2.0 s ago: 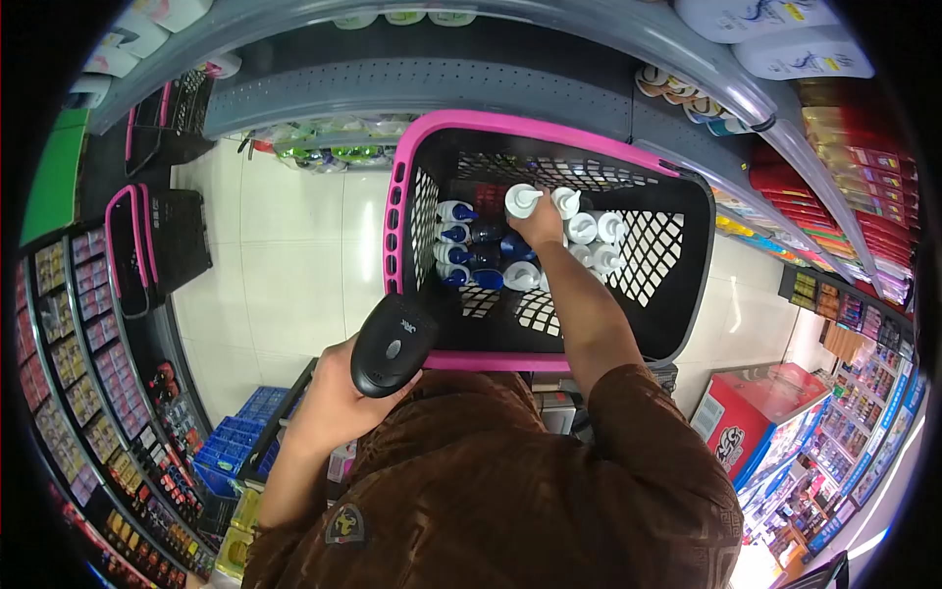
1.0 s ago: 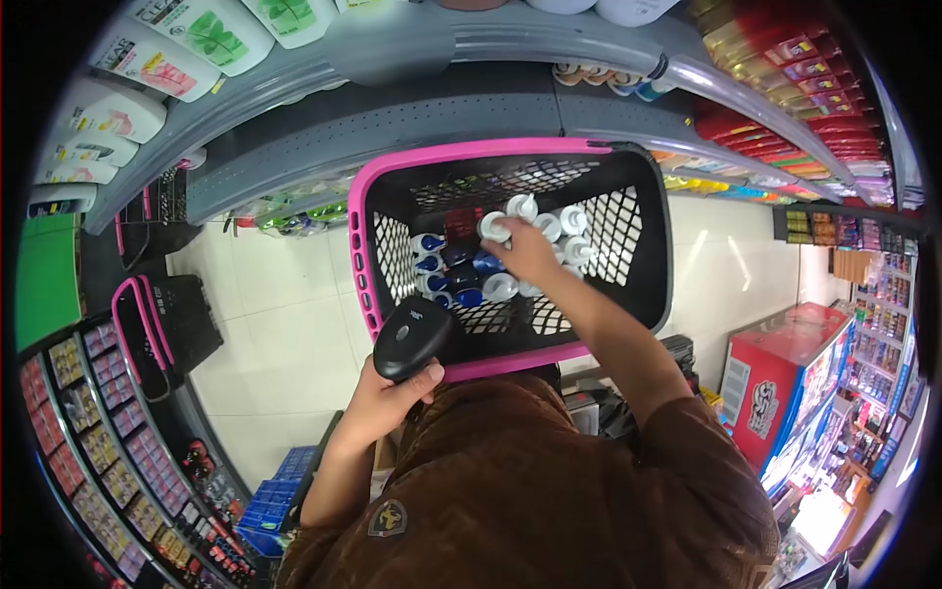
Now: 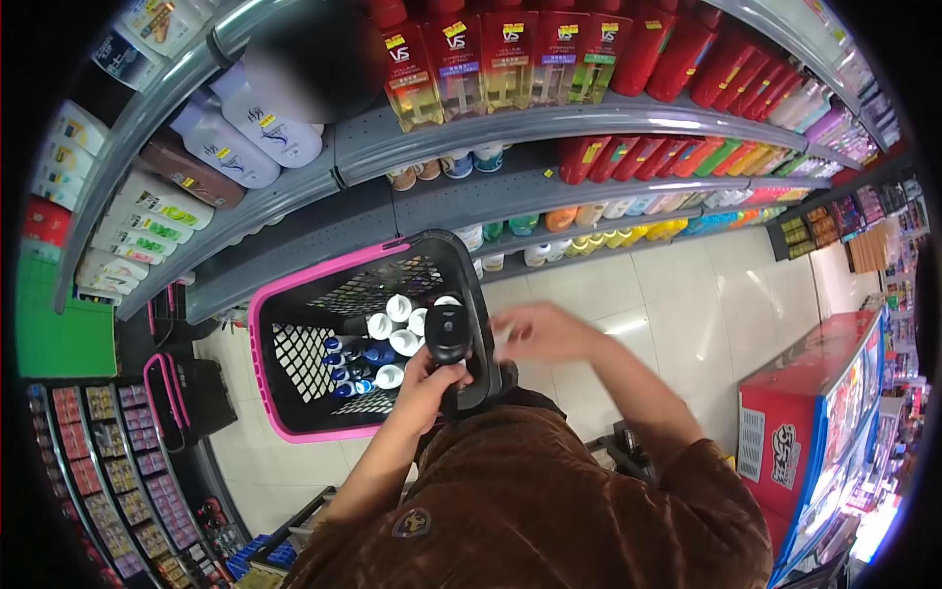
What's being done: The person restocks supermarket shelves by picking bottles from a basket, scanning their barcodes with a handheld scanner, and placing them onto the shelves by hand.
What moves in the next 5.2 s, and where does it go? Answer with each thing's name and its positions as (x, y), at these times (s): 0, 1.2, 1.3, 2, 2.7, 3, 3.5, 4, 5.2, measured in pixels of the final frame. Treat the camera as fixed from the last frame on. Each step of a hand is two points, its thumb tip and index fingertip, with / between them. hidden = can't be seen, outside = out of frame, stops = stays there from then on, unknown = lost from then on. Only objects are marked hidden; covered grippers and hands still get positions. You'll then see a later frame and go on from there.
black handheld barcode scanner: (447, 336) (337, 410) (338, 410) (277, 395) (244, 420) (247, 426) (258, 402) (498, 357) (620, 365)
white and teal pump bottle: (487, 159) (485, 159) (484, 159) (535, 233) (342, 315) (354, 324) stops
left hand: (462, 368)/(463, 353) (362, 421)/(357, 406) (364, 424)/(358, 407) (296, 411)/(295, 403) (253, 434)/(256, 418) (257, 439)/(258, 433) (271, 421)/(275, 399) (438, 366)/(448, 341) (484, 154)/(460, 114)
right hand: (504, 355)/(492, 322) (487, 126)/(493, 111) (484, 132)/(494, 118) (588, 248)/(570, 239) (327, 320)/(339, 298) (343, 332)/(353, 310) (334, 357)/(343, 339) (471, 399)/(473, 377) (595, 390)/(602, 374)

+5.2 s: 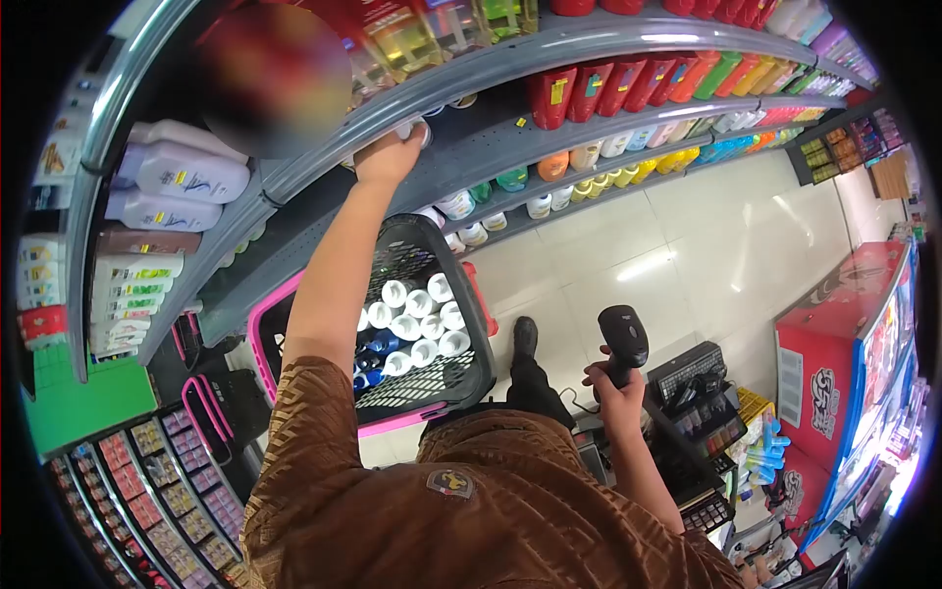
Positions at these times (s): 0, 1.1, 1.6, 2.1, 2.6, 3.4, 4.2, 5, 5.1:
black handheld barcode scanner: (623, 339) (446, 423) (456, 460) (446, 442) (488, 395) (587, 371) (491, 436) (555, 388) (564, 378)
white and blue pump bottle: (414, 133) (306, 325) (345, 313) (345, 314) hidden hidden (335, 319) stops
white and brown pump bottle: (364, 163) (364, 163) (364, 163) (364, 163) (362, 166) (345, 184) (400, 281) (416, 276) (416, 276)
left hand: (425, 123)/(386, 88) (289, 341)/(279, 322) (338, 317)/(332, 315) (342, 322)/(328, 317) (317, 191)/(295, 171) (333, 200)/(319, 185) (393, 299)/(384, 276) (358, 232)/(351, 221) (355, 170)/(341, 164)
right hand: (594, 371)/(602, 350) (422, 437)/(430, 419) (434, 467)/(439, 467) (428, 452)/(433, 451) (472, 419)/(477, 410) (557, 393)/(562, 384) (467, 447)/(473, 445) (534, 407)/(537, 402) (539, 401)/(544, 395)

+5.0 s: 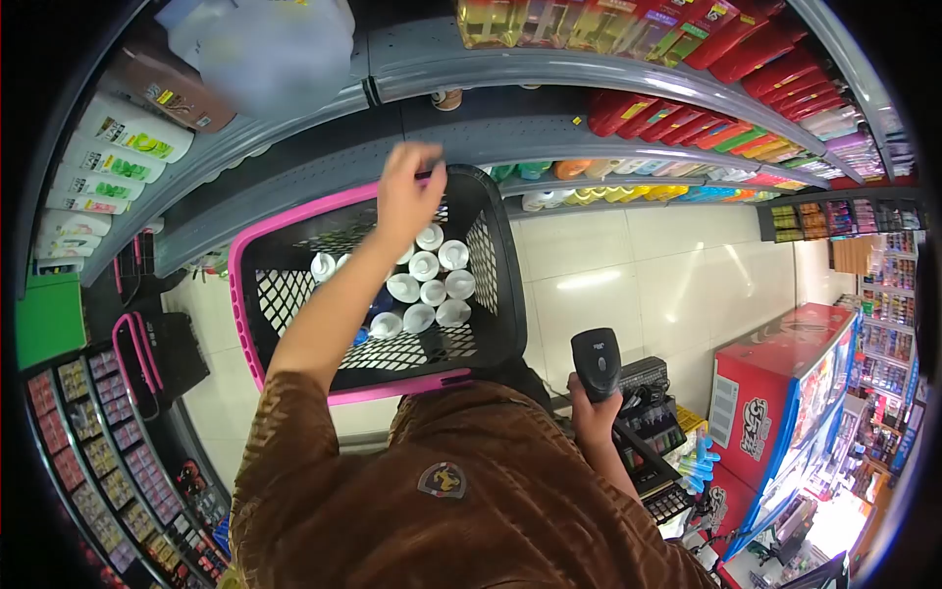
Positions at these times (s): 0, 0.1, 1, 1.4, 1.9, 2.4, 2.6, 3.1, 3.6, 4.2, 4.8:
black handheld barcode scanner: (596, 362) (606, 354) (631, 373) (612, 377) (564, 377) (546, 409) (544, 403) (547, 397) (575, 368) (564, 289) (490, 409)
white and brown pump bottle: (446, 100) (446, 100) (452, 101) (448, 133) (339, 250) (356, 257) (360, 242) (365, 250) stops
left hand: (444, 167)/(439, 152) (460, 103)/(441, 92) (475, 79)/(460, 53) (442, 172)/(437, 141) (337, 273)/(314, 255) (361, 267)/(348, 244) (353, 251)/(347, 231) (359, 265)/(359, 240) (359, 263)/(353, 230) (355, 383)/(356, 374) (327, 446)/(324, 442)
right hand: (574, 379)/(576, 375) (581, 374)/(584, 368) (604, 385)/(608, 382) (584, 387)/(586, 386) (535, 391)/(536, 390) (518, 417)/(521, 416) (513, 412)/(517, 411) (517, 409)/(524, 404) (551, 383)/(554, 383) (552, 319)/(554, 312) (470, 429)/(476, 427)

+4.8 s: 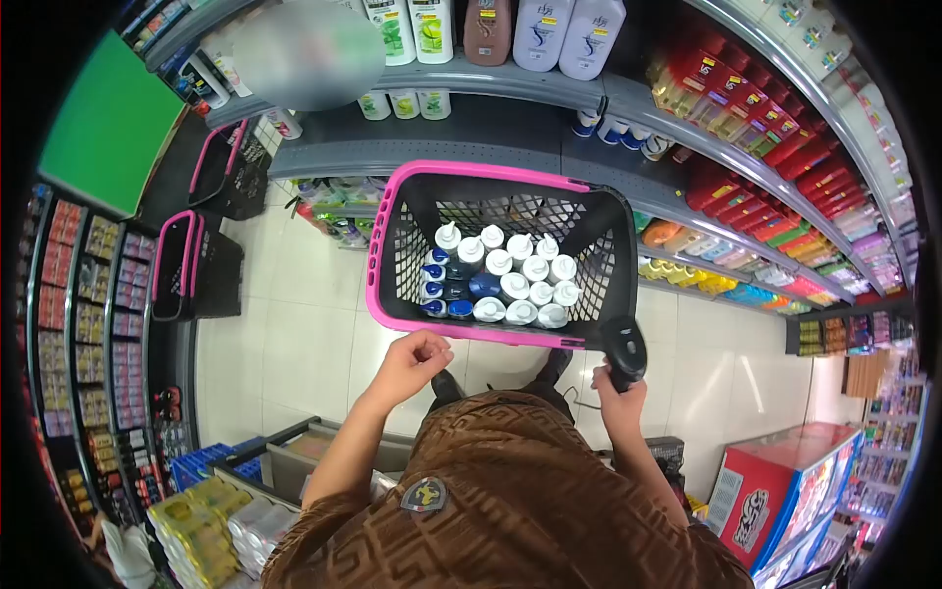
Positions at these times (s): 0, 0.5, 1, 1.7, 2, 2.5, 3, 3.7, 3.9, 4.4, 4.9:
black handheld barcode scanner: (623, 350) (530, 401) (547, 372) (527, 344) (454, 347) (405, 337) (498, 306) (566, 279) (564, 279) (479, 248) (364, 232)
white shampoo bottle with blue pump: (434, 308) (434, 308) (434, 308) (434, 308) (434, 308) (434, 308) (434, 308) (436, 304) (433, 305) (385, 253) (325, 216)
left hand: (450, 357)/(445, 354) (396, 429)/(399, 422) (425, 403)/(426, 394) (401, 383)/(409, 379) (352, 348)/(356, 343) (312, 321)/(311, 317) (382, 286)/(383, 287) (428, 320)/(428, 307) (433, 322)/(438, 313) (371, 246)/(384, 232) (270, 205)/(284, 182)
right hand: (600, 368)/(603, 370) (519, 439)/(531, 427) (539, 406)/(540, 383) (513, 378)/(516, 366) (445, 380)/(452, 368) (394, 373)/(400, 356) (470, 335)/(477, 328) (539, 301)/(542, 295) (536, 300)/(539, 294) (438, 285)/(457, 272) (318, 276)/(343, 266)

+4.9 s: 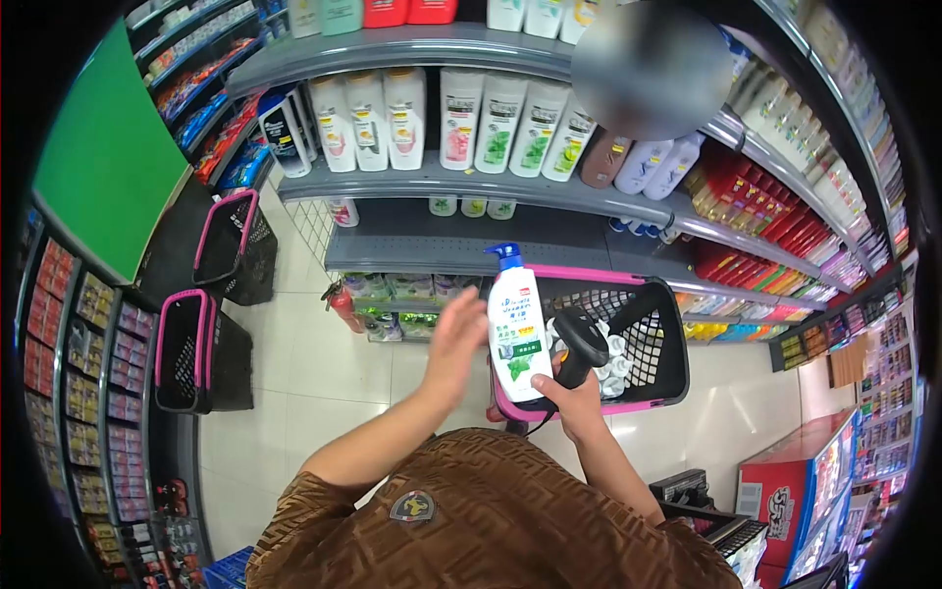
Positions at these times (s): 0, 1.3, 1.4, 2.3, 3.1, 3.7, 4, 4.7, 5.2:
black handheld barcode scanner: (580, 343) (517, 393) (541, 393) (609, 408) (576, 370) (589, 386) (594, 388) (594, 383) (609, 367)
white shampoo bottle with blue pump: (518, 327) (482, 325) (508, 324) (581, 339) (430, 323) (337, 224) (335, 225) (333, 225) (339, 217)
left hand: (475, 315)/(466, 290) (456, 307)/(520, 315) (483, 305)/(543, 316) (559, 327)/(599, 330) (442, 336)/(427, 315) (352, 231)/(323, 218) (348, 217)/(331, 206) (350, 227)/(331, 214) (493, 304)/(496, 298)
right hand: (533, 384)/(551, 373) (515, 415)/(520, 394) (536, 418)/(542, 397) (607, 428)/(611, 405) (573, 396)/(582, 378) (576, 404)/(593, 393) (577, 402)/(597, 393) (578, 399)/(600, 391) (591, 378)/(593, 379)

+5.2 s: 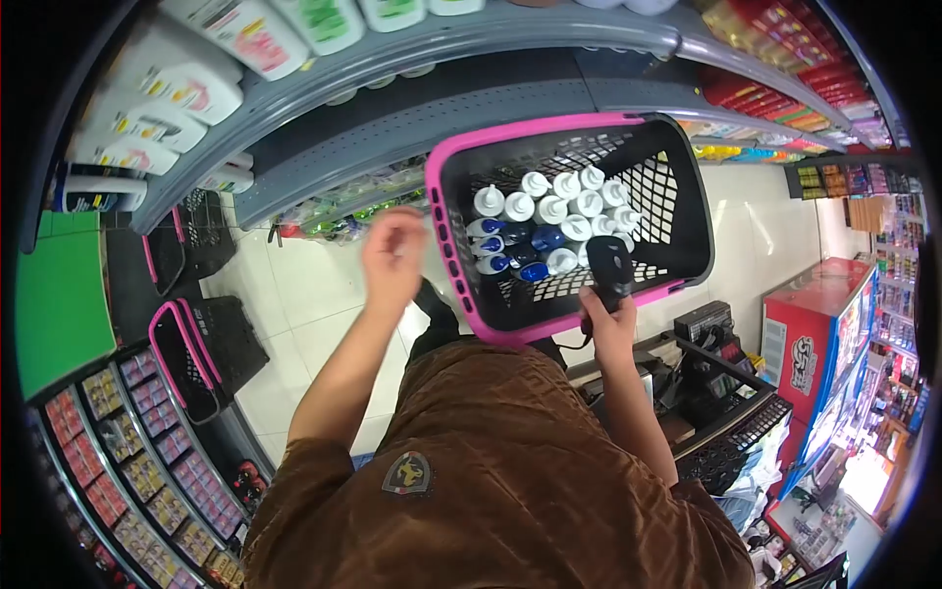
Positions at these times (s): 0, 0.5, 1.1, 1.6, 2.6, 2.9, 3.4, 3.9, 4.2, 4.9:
black handheld barcode scanner: (609, 271) (686, 297) (656, 276) (688, 295) (657, 385) (654, 374) (592, 292) (398, 303) (432, 295) (503, 325)
white shampoo bottle with blue pump: (493, 264) (493, 245) (594, 307) (608, 244) (589, 269) (588, 263) (497, 270) (306, 302) (231, 249) (219, 194)
left hand: (420, 229)/(419, 221) (507, 257)/(506, 257) (584, 278)/(571, 265) (604, 299)/(571, 236) (547, 248)/(613, 235) (547, 243)/(608, 233) (532, 303)/(472, 240) (347, 308)/(336, 283) (249, 235)/(215, 244) (236, 193)/(205, 203)
right hand: (584, 290)/(589, 290) (664, 322)/(668, 311) (629, 335)/(627, 277) (632, 329)/(651, 283) (643, 454)/(655, 371) (638, 445)/(648, 361) (538, 364)/(553, 293) (389, 345)/(394, 291) (404, 322)/(407, 286) (464, 333)/(455, 316)

